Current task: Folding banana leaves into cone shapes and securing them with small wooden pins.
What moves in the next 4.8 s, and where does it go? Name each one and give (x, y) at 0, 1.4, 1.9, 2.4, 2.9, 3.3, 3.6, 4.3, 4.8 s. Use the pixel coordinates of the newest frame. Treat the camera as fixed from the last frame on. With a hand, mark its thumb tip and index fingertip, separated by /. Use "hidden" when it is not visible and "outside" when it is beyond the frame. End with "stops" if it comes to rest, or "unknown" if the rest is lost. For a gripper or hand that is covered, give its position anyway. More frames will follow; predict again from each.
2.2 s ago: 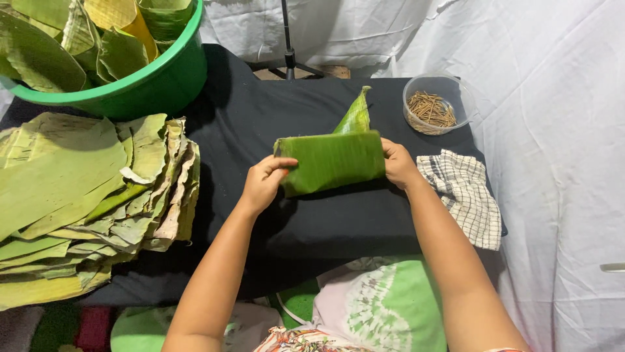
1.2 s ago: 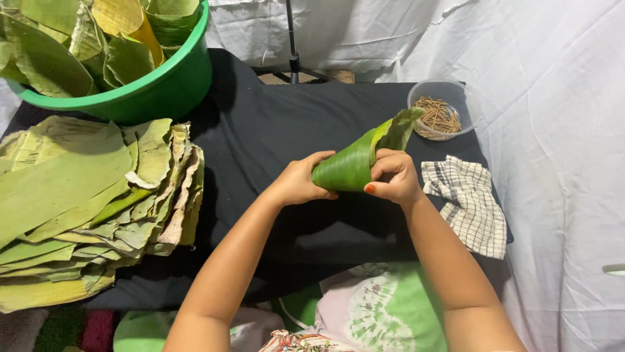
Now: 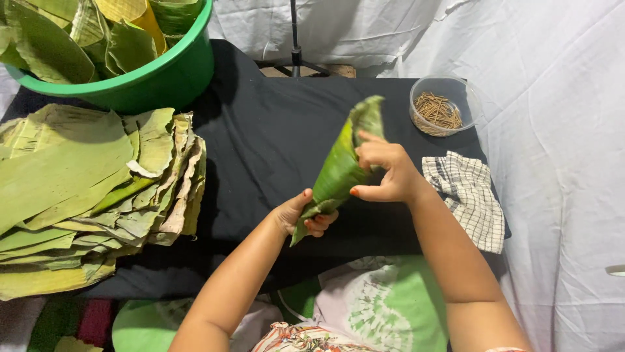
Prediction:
green banana leaf: (342, 168) (315, 143) (315, 155) (337, 151) (336, 150) (340, 130) (367, 112) (381, 116) (379, 118)
left hand: (305, 186)/(326, 208) (339, 165)/(305, 153) (331, 150)/(331, 145) (326, 145)/(324, 148) (332, 136)/(328, 142) (335, 128)/(330, 133) (362, 115)/(358, 120) (379, 114)/(374, 118) (379, 116)/(374, 119)
right hand: (347, 187)/(370, 178) (338, 183)/(329, 131) (351, 159)/(340, 131) (357, 144)/(349, 140) (352, 149)/(347, 156) (355, 142)/(354, 145) (382, 129)/(381, 132) (444, 114)/(439, 114) (438, 108)/(428, 101)

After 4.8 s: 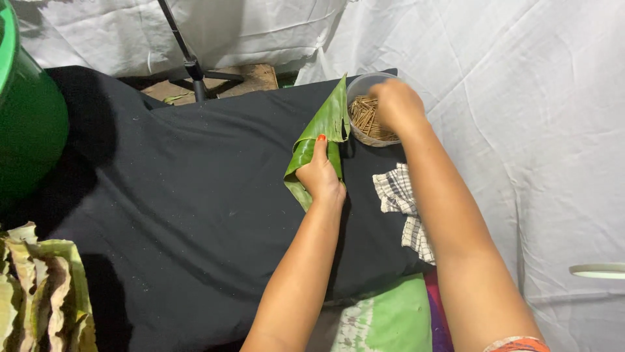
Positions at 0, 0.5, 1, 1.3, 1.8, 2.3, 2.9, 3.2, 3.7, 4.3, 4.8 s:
green banana leaf: (320, 137) (322, 135) (323, 134) (324, 133) (316, 132) (319, 130) (320, 130) (322, 131) (323, 133) (330, 125) (329, 125)
left hand: (320, 136)/(315, 138) (321, 137)/(317, 139) (323, 137)/(317, 139) (323, 135)/(318, 137) (322, 131)/(316, 131) (328, 129)/(321, 131) (326, 132)/(322, 134) (334, 131)/(328, 131) (337, 130)/(331, 130) (325, 129)/(320, 130) (323, 128)/(317, 129)
right hand: (385, 108)/(373, 99) (394, 109)/(385, 115) (362, 103)/(373, 98) (385, 94)/(384, 100) (351, 136)/(336, 132) (353, 134)/(338, 132) (353, 134)/(343, 132) (354, 134)/(345, 134) (350, 138)/(345, 134) (347, 132)/(344, 130) (341, 131)/(340, 127)

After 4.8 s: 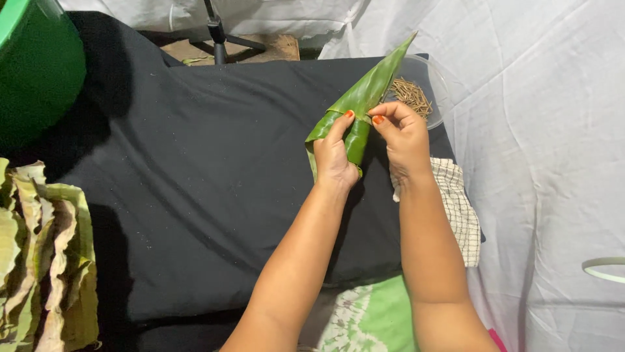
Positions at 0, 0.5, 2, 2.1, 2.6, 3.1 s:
green banana leaf: (355, 110) (361, 111) (398, 130) (391, 128) (358, 61) (338, 61)
left hand: (350, 112)/(342, 112) (358, 117)/(352, 117) (361, 115)/(378, 120) (353, 112)/(367, 109) (343, 114)/(287, 100) (381, 134)/(356, 107)
right hand: (368, 117)/(368, 112) (369, 117)/(372, 113) (447, 103)/(447, 103) (444, 106)/(447, 105) (441, 96)/(432, 89) (392, 117)/(390, 99)

